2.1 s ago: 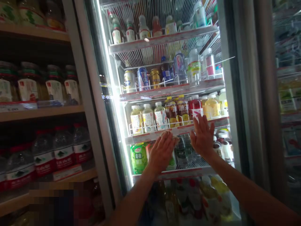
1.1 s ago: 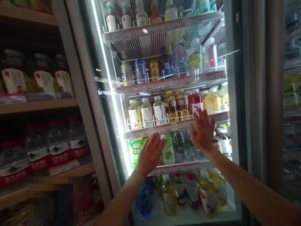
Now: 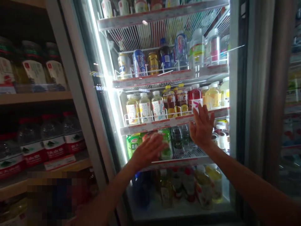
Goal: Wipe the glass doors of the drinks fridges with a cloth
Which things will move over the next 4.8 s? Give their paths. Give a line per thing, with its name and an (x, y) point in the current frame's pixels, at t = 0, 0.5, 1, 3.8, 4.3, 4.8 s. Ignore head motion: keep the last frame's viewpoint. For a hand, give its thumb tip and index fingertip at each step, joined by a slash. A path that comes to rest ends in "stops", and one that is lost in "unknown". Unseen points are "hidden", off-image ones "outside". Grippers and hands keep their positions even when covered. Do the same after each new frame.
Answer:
small crumpled beige cloth: (162, 140) (176, 136) (211, 121) (141, 172) (142, 168) (134, 132)
left hand: (156, 149)/(165, 143) (168, 140)/(178, 134) (204, 128)/(214, 121) (135, 189)/(145, 177) (139, 182)/(147, 170) (135, 141)/(126, 129)
right hand: (190, 122)/(195, 107) (196, 126)/(198, 110) (235, 133)/(239, 118) unknown

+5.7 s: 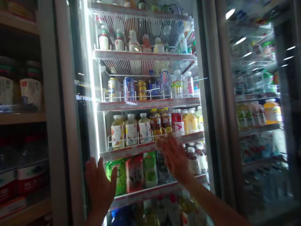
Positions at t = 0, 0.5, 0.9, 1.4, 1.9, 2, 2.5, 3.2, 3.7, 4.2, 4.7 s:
small crumpled beige cloth: (162, 143) (160, 145) (164, 139) (187, 121) (200, 107) (195, 104) (162, 127) (201, 99) (164, 97) (144, 134) (159, 107)
left hand: (116, 167)/(101, 156) (113, 169)/(101, 156) (109, 167)/(103, 158) (85, 169)/(80, 163) (78, 182)/(78, 177) (79, 186)/(78, 180) (89, 182)/(83, 185) (89, 137)/(92, 139) (96, 139)/(99, 141) (94, 142)/(98, 145) (99, 141)/(98, 131)
right hand: (175, 152)/(173, 141) (176, 146)/(170, 136) (177, 139)/(171, 129) (188, 129)/(186, 118) (191, 121)/(191, 111) (190, 121)/(190, 110) (174, 136)/(166, 127) (193, 115)/(191, 104) (169, 112)/(163, 103) (160, 126)/(148, 122) (163, 120)/(154, 110)

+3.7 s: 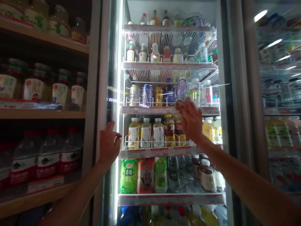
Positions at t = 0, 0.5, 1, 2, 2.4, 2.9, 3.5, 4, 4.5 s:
small crumpled beige cloth: (182, 105) (159, 138) (176, 115) (149, 127) (122, 101) (132, 80) (141, 80) (130, 83) hidden
left hand: (118, 137)/(120, 139) (117, 139)/(119, 142) (121, 139)/(120, 130) (164, 132)/(162, 123) (141, 102)/(131, 92) (151, 86)/(147, 78) (152, 85)/(150, 78) (142, 88)/(141, 78) unknown
right hand: (186, 120)/(180, 111) (175, 133)/(164, 127) (179, 127)/(171, 117) unknown

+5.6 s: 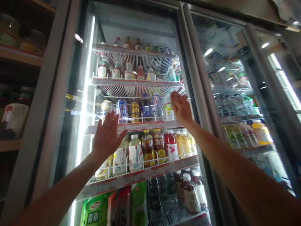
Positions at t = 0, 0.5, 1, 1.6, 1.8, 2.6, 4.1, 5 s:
small crumpled beige cloth: (177, 98) (190, 115) (191, 153) outside (153, 183) (197, 187) (161, 208) (175, 176)
left hand: (126, 130)/(118, 114) (126, 143)/(121, 126) (129, 203)/(127, 187) outside outside outside outside outside/(109, 215)
right hand: (172, 107)/(169, 99) (189, 128)/(187, 117) (188, 176)/(188, 164) outside (157, 221)/(145, 207) (196, 214)/(195, 200) (167, 224)/(156, 211) (170, 199)/(168, 185)

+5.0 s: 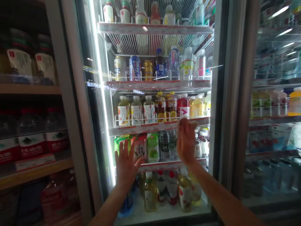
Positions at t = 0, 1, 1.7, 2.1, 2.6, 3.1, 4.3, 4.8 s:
small crumpled beige cloth: (186, 125) (210, 128) (214, 128) (208, 123) (175, 138) (206, 128) (190, 143) (199, 130)
right hand: (179, 141)/(179, 129) (194, 140)/(198, 129) (198, 141)/(203, 130) (192, 137)/(196, 125) (184, 143)/(182, 132) (193, 142)/(196, 131) (197, 147)/(199, 137) (188, 144)/(190, 134)

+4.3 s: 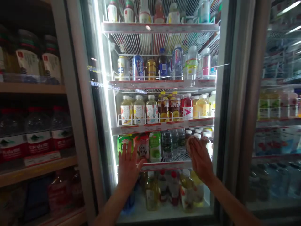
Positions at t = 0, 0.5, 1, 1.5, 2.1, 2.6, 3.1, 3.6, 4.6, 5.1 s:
small crumpled beige cloth: (193, 143) (203, 130) (174, 128) (177, 119) (164, 122) (158, 116) (130, 105) (121, 95) (97, 71) (103, 58)
left hand: (143, 156)/(137, 143) (144, 157)/(138, 143) (152, 156)/(153, 143) (183, 133)/(182, 127) (164, 133)/(168, 127) (159, 127)/(164, 118) (140, 115)/(141, 105) (135, 106)/(135, 96) (113, 78)/(111, 69) (118, 68)/(115, 55)
right hand: (201, 147)/(203, 137) (192, 143)/(194, 133) (173, 138)/(174, 126) (190, 130)/(195, 115) (188, 130)/(189, 118) (188, 130)/(189, 118) (188, 130)/(189, 118) (189, 130)/(189, 119) (186, 104)/(190, 91) (187, 104)/(190, 90)

